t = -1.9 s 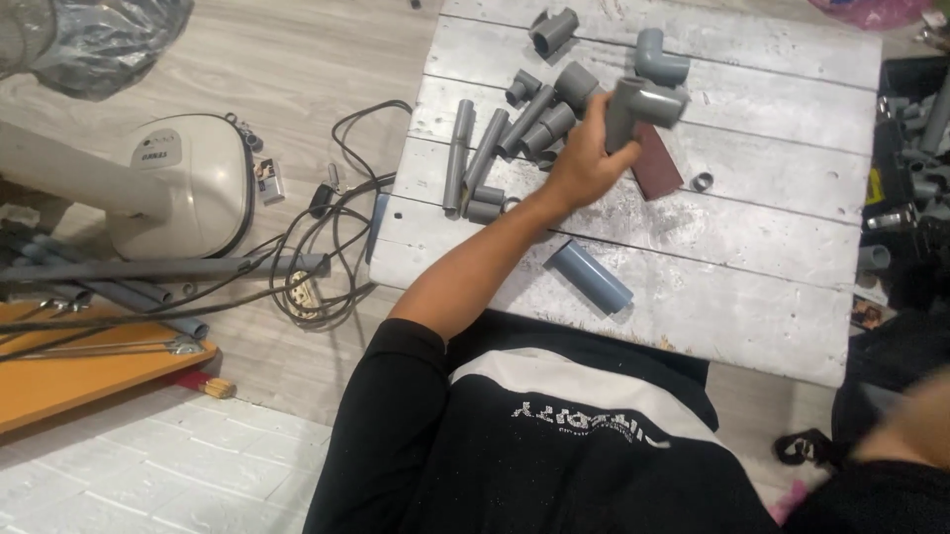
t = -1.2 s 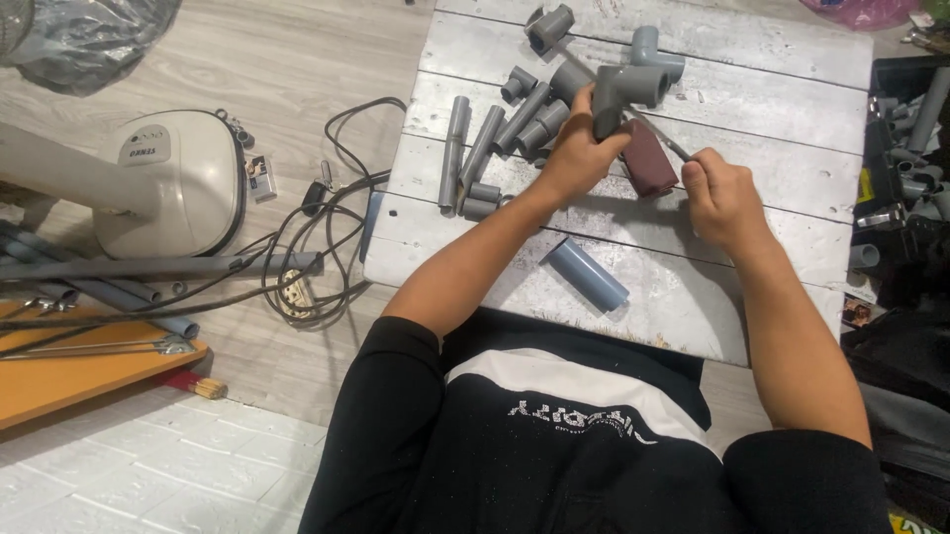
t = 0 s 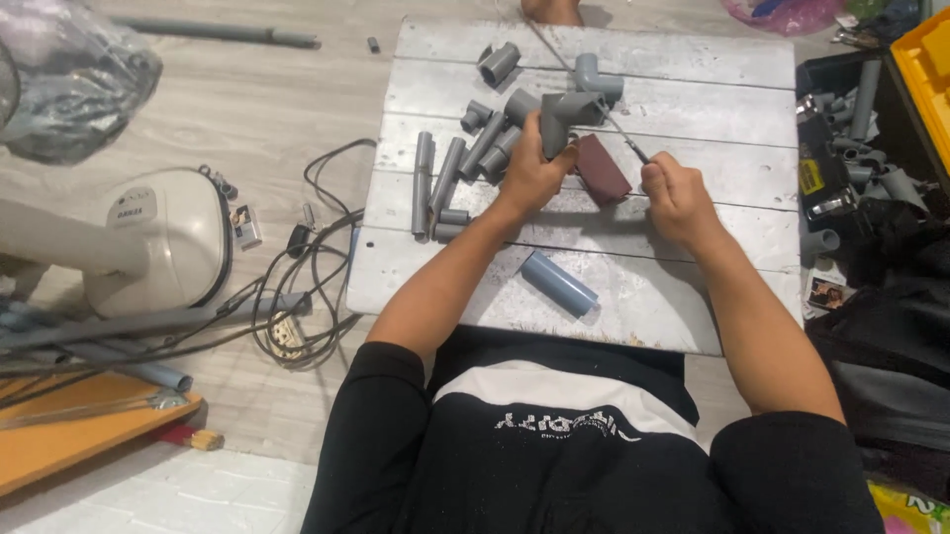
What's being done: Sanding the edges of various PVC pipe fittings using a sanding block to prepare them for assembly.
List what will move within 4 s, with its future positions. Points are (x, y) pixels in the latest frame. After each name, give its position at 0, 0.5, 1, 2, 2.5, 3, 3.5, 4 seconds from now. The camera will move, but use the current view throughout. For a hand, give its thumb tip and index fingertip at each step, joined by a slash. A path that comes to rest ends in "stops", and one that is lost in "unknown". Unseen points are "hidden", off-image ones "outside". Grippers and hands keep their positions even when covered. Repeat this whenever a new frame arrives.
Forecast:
gray PVC tee fitting: (566, 116) (560, 107) (570, 107) (588, 122) (597, 132) (612, 148) (594, 132) (563, 108)
black-handled hand saw: (600, 107) (587, 102) (559, 118) (550, 129) (555, 124) stops
left hand: (576, 140)/(561, 113) (577, 138)/(559, 108) (578, 147)/(571, 114) (594, 152)/(585, 113) (589, 167)/(578, 111) (604, 182)/(598, 129) (593, 165)/(582, 116) (580, 137)/(566, 102)
right hand: (648, 157)/(647, 184) (640, 161)/(642, 174) (631, 166)/(637, 176) (618, 179)/(630, 181) (623, 178)/(628, 181) (614, 175)/(628, 191) (620, 174)/(629, 183) (621, 174)/(632, 179)

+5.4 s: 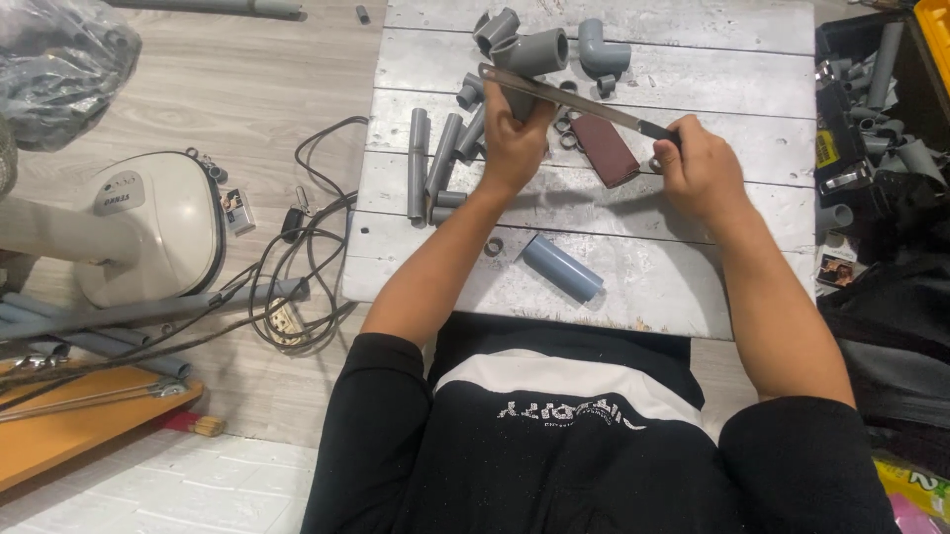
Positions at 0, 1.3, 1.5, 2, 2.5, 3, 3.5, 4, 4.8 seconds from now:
gray PVC tee fitting: (525, 64) (544, 67) (614, 120) (578, 96) (611, 125) (605, 123) (583, 104) (609, 121) (544, 71)
black-handled hand saw: (588, 107) (575, 107) (557, 118) (569, 115) (557, 133) (563, 138) (583, 128) (555, 125) (572, 103)
left hand: (557, 101)/(531, 66) (572, 111)/(560, 81) (607, 156)/(606, 150) (588, 127)/(585, 92) (604, 163)/(611, 115) (600, 160)/(603, 128) (579, 152)/(580, 137) (591, 165)/(602, 146) (562, 112)/(540, 72)
right hand: (654, 139)/(668, 142) (645, 143)/(668, 142) (626, 159)/(645, 156) (641, 150)/(662, 144) (629, 159)/(651, 150) (633, 160)/(658, 147) (653, 148)/(677, 142) (628, 153)/(653, 152) (641, 147)/(663, 153)

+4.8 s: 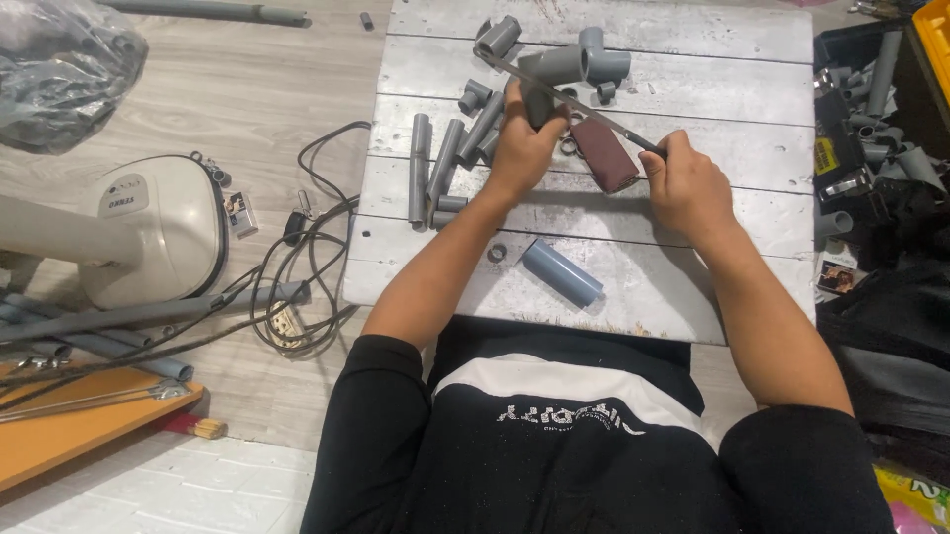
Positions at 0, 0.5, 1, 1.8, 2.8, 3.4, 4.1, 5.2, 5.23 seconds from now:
gray PVC tee fitting: (548, 74) (561, 81) (603, 111) (595, 105) (611, 135) (606, 129) (599, 114) (570, 90) (561, 85)
black-handled hand saw: (576, 107) (571, 108) (557, 107) (564, 116) (564, 162) (564, 157) (566, 128) (554, 96) (554, 98)
left hand: (566, 116)/(544, 75) (582, 122)/(565, 94) (604, 142)/(583, 103) (603, 144)/(589, 119) (595, 173)/(578, 184) (593, 176)/(588, 173) (597, 164)/(605, 157) (582, 134)/(568, 91) (577, 130)/(561, 88)
right hand: (644, 151)/(666, 158) (636, 156)/(660, 158) (626, 158)/(647, 160) (633, 158)/(656, 153) (640, 171)/(666, 153) (641, 169)/(661, 158) (644, 157)/(658, 163) (624, 172)/(637, 165) (624, 171)/(637, 165)

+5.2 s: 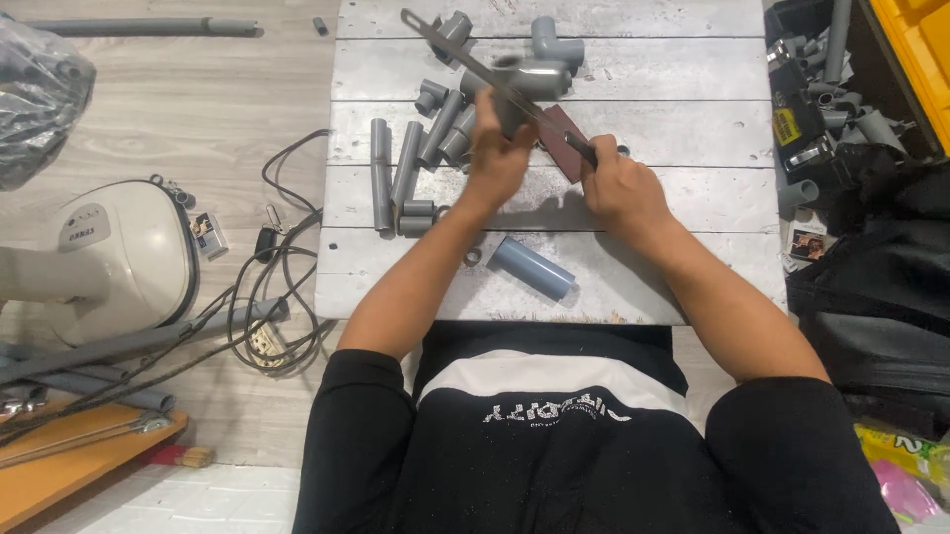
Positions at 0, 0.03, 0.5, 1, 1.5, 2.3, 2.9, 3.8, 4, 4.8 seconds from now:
gray PVC tee fitting: (524, 86) (514, 81) (517, 76) (532, 88) (514, 75) (545, 113) (557, 140) stops
black-handled hand saw: (509, 93) (509, 95) (520, 101) (634, 112) (618, 92) stops
maroon sanding block: (564, 142) (564, 142) (564, 142) (564, 142) (564, 142) (591, 114) (582, 123) (584, 129) stops
left hand: (541, 128)/(522, 87) (536, 125)/(515, 85) (534, 128)/(520, 93) (544, 123)/(532, 92) (505, 89)/(517, 83) (554, 122)/(541, 94) (573, 157)/(550, 112) (574, 154)/(544, 129) stops
right hand: (587, 163)/(599, 154) (586, 161)/(599, 154) (597, 153)/(610, 146) (632, 133)/(631, 116) (595, 141)/(621, 113) (588, 152)/(595, 100) (606, 154)/(594, 107) (591, 166)/(581, 115) stops

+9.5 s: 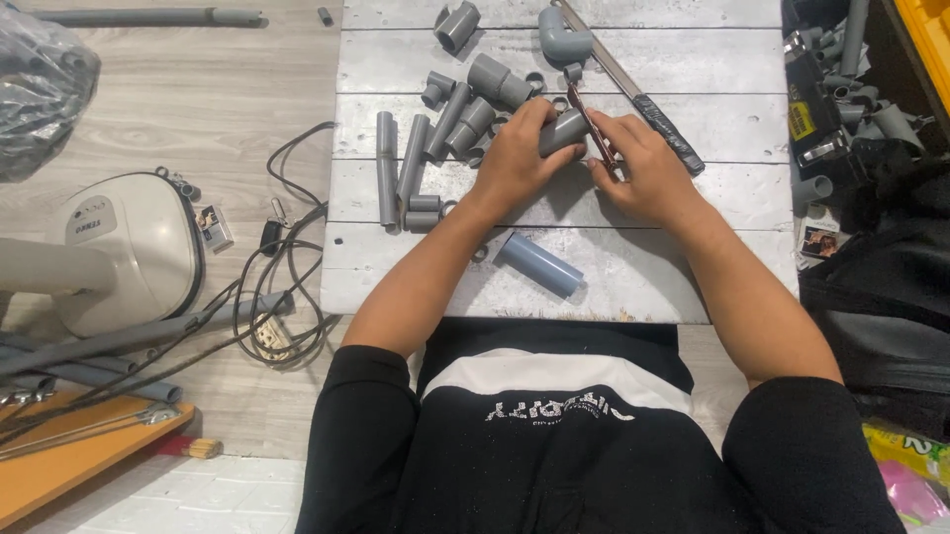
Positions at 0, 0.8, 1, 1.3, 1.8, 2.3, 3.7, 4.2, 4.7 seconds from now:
gray PVC tee fitting: (561, 132) (558, 132) (559, 126) (613, 31) (607, 122) stops
maroon sanding block: (591, 125) (603, 115) (622, 106) outside stops
pink bagged drink with straw: (911, 492) (911, 492) (911, 492) (911, 492) (911, 492) (911, 492) (878, 384) outside (808, 338)
left hand: (578, 151)/(556, 122) (581, 150)/(549, 98) (570, 147)/(563, 90) (629, 44)/outside outside outside (503, 152)/(501, 143) (493, 150)/(495, 136) (514, 103)/(522, 87)
right hand: (590, 163)/(586, 113) (611, 147)/(603, 104) (628, 146)/(633, 84) outside outside outside (831, 436)/(804, 419) (869, 385)/(835, 371) (810, 382)/(846, 372)

